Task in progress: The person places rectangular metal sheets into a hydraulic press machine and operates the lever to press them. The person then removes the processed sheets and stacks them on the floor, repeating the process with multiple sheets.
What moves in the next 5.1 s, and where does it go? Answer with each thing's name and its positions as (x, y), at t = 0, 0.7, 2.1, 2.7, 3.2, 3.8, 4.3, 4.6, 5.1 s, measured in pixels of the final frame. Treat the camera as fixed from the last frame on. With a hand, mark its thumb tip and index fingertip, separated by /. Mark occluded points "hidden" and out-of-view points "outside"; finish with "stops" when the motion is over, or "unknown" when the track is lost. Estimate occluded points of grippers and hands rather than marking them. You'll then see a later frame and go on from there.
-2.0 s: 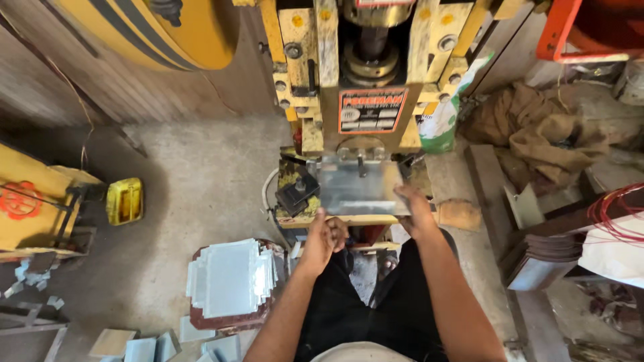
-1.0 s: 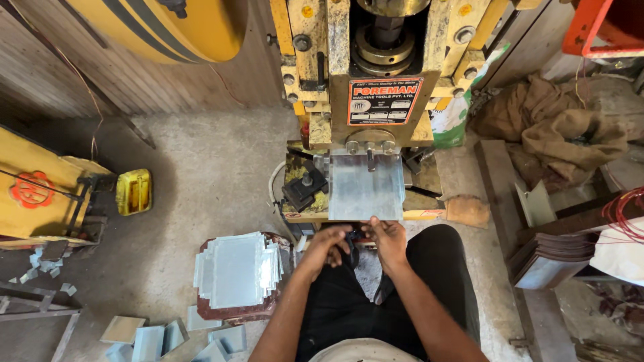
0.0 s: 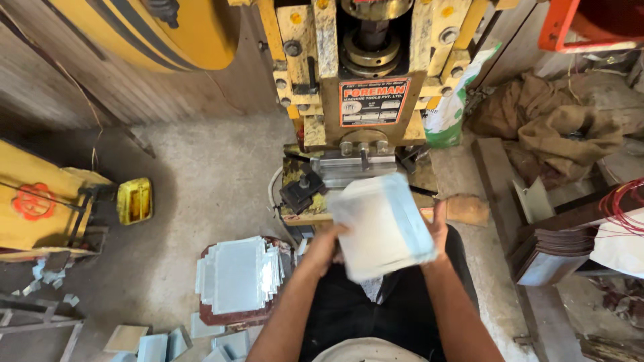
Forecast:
galvanized metal sheet with folded edges: (380, 226) (362, 182) (320, 259) (160, 359) (179, 346) stops
notched galvanized metal sheet: (238, 276) (238, 276) (238, 276) (238, 276) (238, 276) (231, 286) (339, 248) (365, 224) (371, 199)
left hand: (345, 224)/(352, 231) (336, 207)/(325, 186) (300, 278)/(300, 279) (230, 320)/(232, 315) (280, 273)/(272, 259) (229, 289)/(231, 291) (312, 263)/(326, 257) (317, 220)/(303, 206) (336, 215)/(337, 208)
right hand: (435, 204)/(403, 199) (377, 206)/(397, 177) (338, 260)/(349, 232) (291, 297)/(287, 292) (326, 275)/(321, 272) (326, 267)/(319, 266) (405, 234)/(382, 240) (408, 242)/(400, 233) (411, 213)/(415, 196)

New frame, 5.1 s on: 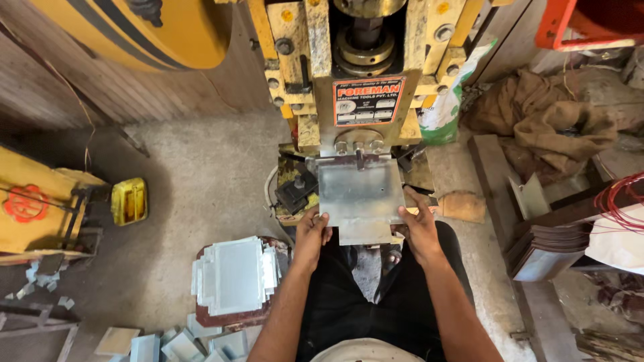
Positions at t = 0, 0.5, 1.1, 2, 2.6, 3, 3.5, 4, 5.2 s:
notched galvanized metal sheet: (360, 196) (357, 195) (381, 191) (356, 189) (361, 176) (382, 186) (351, 188) (355, 191) (359, 186)
left hand: (326, 214)/(328, 207) (304, 207)/(323, 207) (312, 215)/(341, 208) (319, 218)/(327, 211) (299, 212)/(324, 211) (331, 215)/(347, 211) (325, 216)/(325, 206) (345, 247)/(353, 247) (339, 219)/(320, 198)
right hand: (400, 209)/(405, 191) (414, 196)/(399, 187) (395, 205)/(386, 200) (401, 213)/(401, 196) (429, 192)/(415, 188) (414, 199)/(416, 191) (365, 219)/(358, 220) (366, 219)/(362, 223) (372, 217)/(397, 182)

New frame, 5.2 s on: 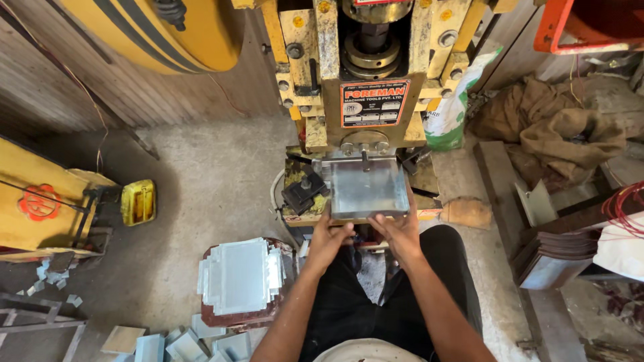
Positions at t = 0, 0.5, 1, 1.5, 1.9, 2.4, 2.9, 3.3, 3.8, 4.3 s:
notched galvanized metal sheet: (368, 189) (364, 182) (364, 179) (366, 214) (299, 258) (166, 352) hidden hidden hidden hidden
notched metal sheet with dark stain: (240, 277) (240, 277) (240, 277) (240, 277) (240, 277) (240, 277) (240, 277) (246, 280) (242, 255) (306, 245)
left hand: (347, 221)/(328, 201) (337, 208)/(327, 189) (342, 206)/(319, 183) (330, 234)/(337, 233) (290, 277)/(288, 281) (206, 341)/(227, 323) (296, 271)/(283, 253) (245, 289)/(214, 317) (240, 271)/(242, 273) (282, 260)/(287, 256)
right hand: (380, 221)/(406, 187) (383, 206)/(400, 184) (379, 202)/(400, 177) (405, 212)/(409, 204) (324, 278)/(324, 247) (311, 288)/(303, 273) (327, 279)/(322, 266) (330, 272)/(325, 263) (343, 262)/(337, 258) (373, 249)/(363, 246)

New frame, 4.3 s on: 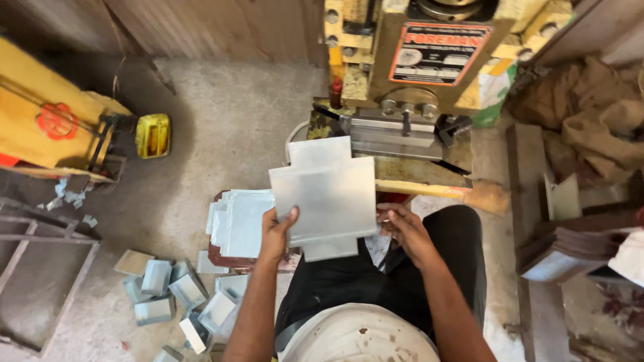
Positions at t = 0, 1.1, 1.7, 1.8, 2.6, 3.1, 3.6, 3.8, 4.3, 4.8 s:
notched metal sheet with dark stain: (323, 199) (377, 192) (396, 163) (395, 168) (396, 159) (385, 165) (399, 156) (397, 157) (398, 159) (433, 157)
left hand: (296, 210)/(300, 208) (358, 206)/(354, 191) (354, 180)/(358, 175) (352, 177)/(358, 173) (336, 167)/(366, 172) (357, 180)/(356, 172) (351, 178)/(360, 174) (349, 179)/(358, 174) (335, 169)/(359, 174) (372, 180)/(384, 171)
right hand: (390, 213)/(379, 209) (421, 209)/(448, 188) (430, 193)/(438, 173) (429, 193)/(437, 174) (443, 168)/(438, 163) (434, 201)/(433, 197) (439, 192)/(441, 175) (439, 187)/(438, 172) (465, 175)/(444, 172) (460, 170)/(456, 164)

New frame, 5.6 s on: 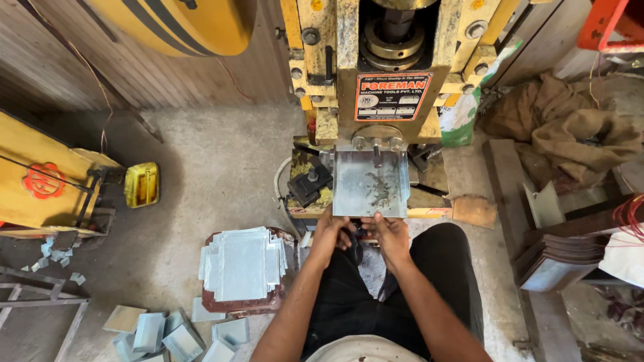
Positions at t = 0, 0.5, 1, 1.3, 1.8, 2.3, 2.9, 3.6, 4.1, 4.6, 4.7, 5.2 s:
notched metal sheet with dark stain: (370, 184) (374, 166) (387, 207) (383, 186) (374, 176) (374, 172) (371, 197) (187, 294) outside stops
notched galvanized metal sheet: (241, 264) (241, 264) (241, 264) (241, 264) (241, 264) (241, 264) (241, 264) (241, 264) (241, 264) (241, 258) (242, 262) (259, 230)
left hand: (345, 217)/(340, 203) (373, 215)/(367, 207) (365, 213)/(372, 222) (324, 194)/(347, 190) (345, 197)/(335, 175) (346, 193)/(328, 176) (327, 216)/(332, 214) (212, 310)/(224, 303) (287, 270)/(275, 245) (245, 276)/(221, 287) (240, 287)/(225, 299) (237, 247)/(242, 249)
right hand: (377, 214)/(369, 214) (397, 208)/(389, 207) (444, 194)/(419, 194) (420, 194)/(428, 183) (391, 202)/(410, 175) (393, 194)/(413, 173) (403, 208)/(409, 204) (307, 266)/(301, 259) (319, 264)/(313, 260) (331, 259)/(325, 256) (331, 258)/(324, 256) (359, 247)/(352, 239)

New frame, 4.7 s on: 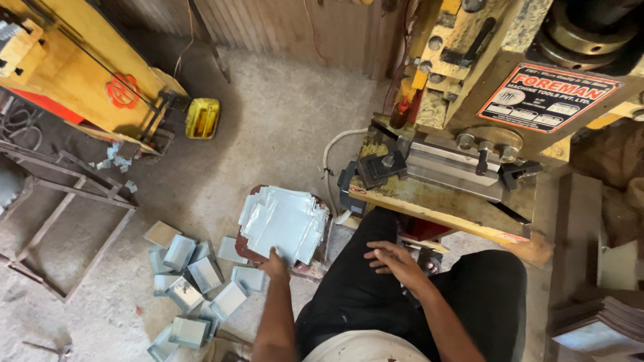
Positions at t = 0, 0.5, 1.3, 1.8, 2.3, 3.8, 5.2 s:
notched galvanized metal sheet: (282, 225) (318, 202) (448, 202) (453, 199) (455, 192) (449, 188) (446, 182)
left hand: (273, 248)/(256, 255) (291, 212)/(293, 214) (399, 211)/(396, 218) (396, 196)/(406, 202) (385, 189)/(405, 210) (395, 201)/(402, 198) (402, 199)/(401, 183)
right hand: (378, 250)/(369, 245) (413, 249)/(406, 238) (484, 236)/(482, 218) (510, 224)/(495, 208) (526, 210)/(491, 198) (497, 229)/(490, 213) (445, 220)/(438, 218)

